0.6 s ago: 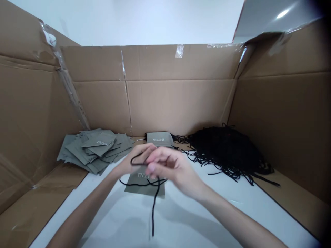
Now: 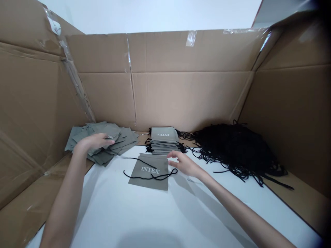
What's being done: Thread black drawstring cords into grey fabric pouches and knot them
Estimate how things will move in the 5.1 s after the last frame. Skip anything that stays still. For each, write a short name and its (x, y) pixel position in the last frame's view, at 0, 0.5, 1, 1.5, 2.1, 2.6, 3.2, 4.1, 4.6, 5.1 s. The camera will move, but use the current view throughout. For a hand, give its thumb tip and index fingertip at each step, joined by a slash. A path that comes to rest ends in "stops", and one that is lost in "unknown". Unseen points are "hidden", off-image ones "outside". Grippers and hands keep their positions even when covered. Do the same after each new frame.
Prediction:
black drawstring cord: (145, 163) (111, 157) (112, 156) (123, 163) (129, 165) (127, 167) (129, 167) (134, 173) (135, 174) (137, 175)
black drawstring cord: (155, 178) (152, 176) (160, 167) (159, 165) (161, 164) (162, 165) (165, 169) (164, 166) (164, 167) (164, 169)
left hand: (118, 140)/(110, 141) (147, 158)/(149, 158) (153, 170)/(154, 167) (160, 149)/(160, 151) (163, 145)/(162, 147) (165, 147)/(159, 146) (166, 155)/(168, 157) (164, 147)/(161, 147) (165, 149)/(164, 149) (167, 151)/(165, 154)
right hand: (168, 161)/(167, 160) (152, 174)/(150, 177) (167, 147)/(168, 146) (165, 147)/(166, 144) (163, 147)/(166, 143) (164, 148)/(168, 145) (169, 141)/(173, 139) (168, 144)/(171, 140) (166, 145)/(169, 142) (163, 149)/(167, 144)

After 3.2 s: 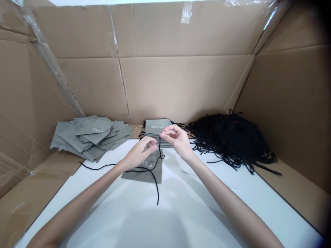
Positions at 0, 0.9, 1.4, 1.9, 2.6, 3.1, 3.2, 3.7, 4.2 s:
black drawstring cord: (118, 165) (122, 170) (123, 171) (127, 172) (136, 173) (189, 128) (191, 127) (193, 128) (189, 125)
black drawstring cord: (157, 164) (156, 161) (156, 163) (156, 165) (154, 163) (189, 130) (191, 129) (193, 129) (189, 126)
left hand: (158, 150)/(160, 151) (156, 141)/(153, 141) (157, 143)/(156, 143) (159, 145)/(157, 148) (162, 147)/(163, 155) (145, 142)/(142, 150) (144, 142)/(140, 150) (138, 142)/(132, 150) (129, 136)/(121, 144)
right hand: (161, 134)/(166, 132) (159, 138)/(163, 133) (157, 140)/(161, 135) (155, 144)/(159, 138) (166, 130)/(171, 129) (241, 114)/(255, 111) unknown

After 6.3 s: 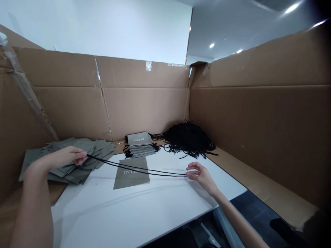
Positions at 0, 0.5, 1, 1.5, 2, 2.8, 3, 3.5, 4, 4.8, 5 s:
black drawstring cord: (136, 168) (139, 173) (139, 173) (139, 173) (139, 167) (143, 143) (143, 144) (144, 144) (144, 146) (145, 150) (145, 153)
black drawstring cord: (136, 171) (139, 150) stops
thin translucent threading needle: (180, 174) (180, 174) (178, 166) (182, 147) (167, 132) (162, 135) (162, 136) (163, 137) (162, 138) stops
right hand: (187, 171)/(190, 167) (173, 165)/(172, 167) (171, 163)/(172, 168) (174, 145)/(174, 146) (160, 129)/(160, 132) (155, 134)/(156, 137) (155, 135)/(155, 138) (155, 136)/(155, 139) (154, 138)/(153, 140) (155, 141)/(153, 144) (155, 141)/(153, 144)

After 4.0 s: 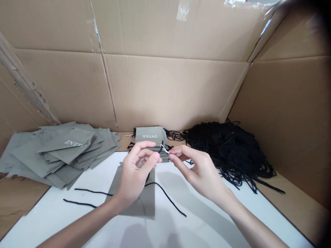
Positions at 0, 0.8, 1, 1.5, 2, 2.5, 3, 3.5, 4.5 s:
black drawstring cord: (147, 177) (149, 181) (149, 183) (149, 186) (148, 183) (151, 183) (150, 183) (149, 185) (132, 199)
thin translucent threading needle: (188, 161) (185, 163) (185, 163) (188, 163) (189, 163) (190, 163) (189, 163) (188, 162) (171, 169)
left hand: (158, 152)/(154, 147) (155, 148)/(151, 141) (154, 146)/(149, 139) (153, 156)/(163, 156) (158, 152)/(164, 153) (159, 155)/(162, 160) (158, 157)/(156, 167) (158, 158)/(153, 170) (149, 170)/(141, 177)
right hand: (172, 156)/(169, 158) (171, 161)/(167, 163) (171, 162)/(168, 165) (171, 161)/(167, 163) (173, 158)/(168, 161) (173, 159)/(169, 162) (171, 159)/(168, 163) (170, 160)/(167, 163) (166, 167)/(166, 167)

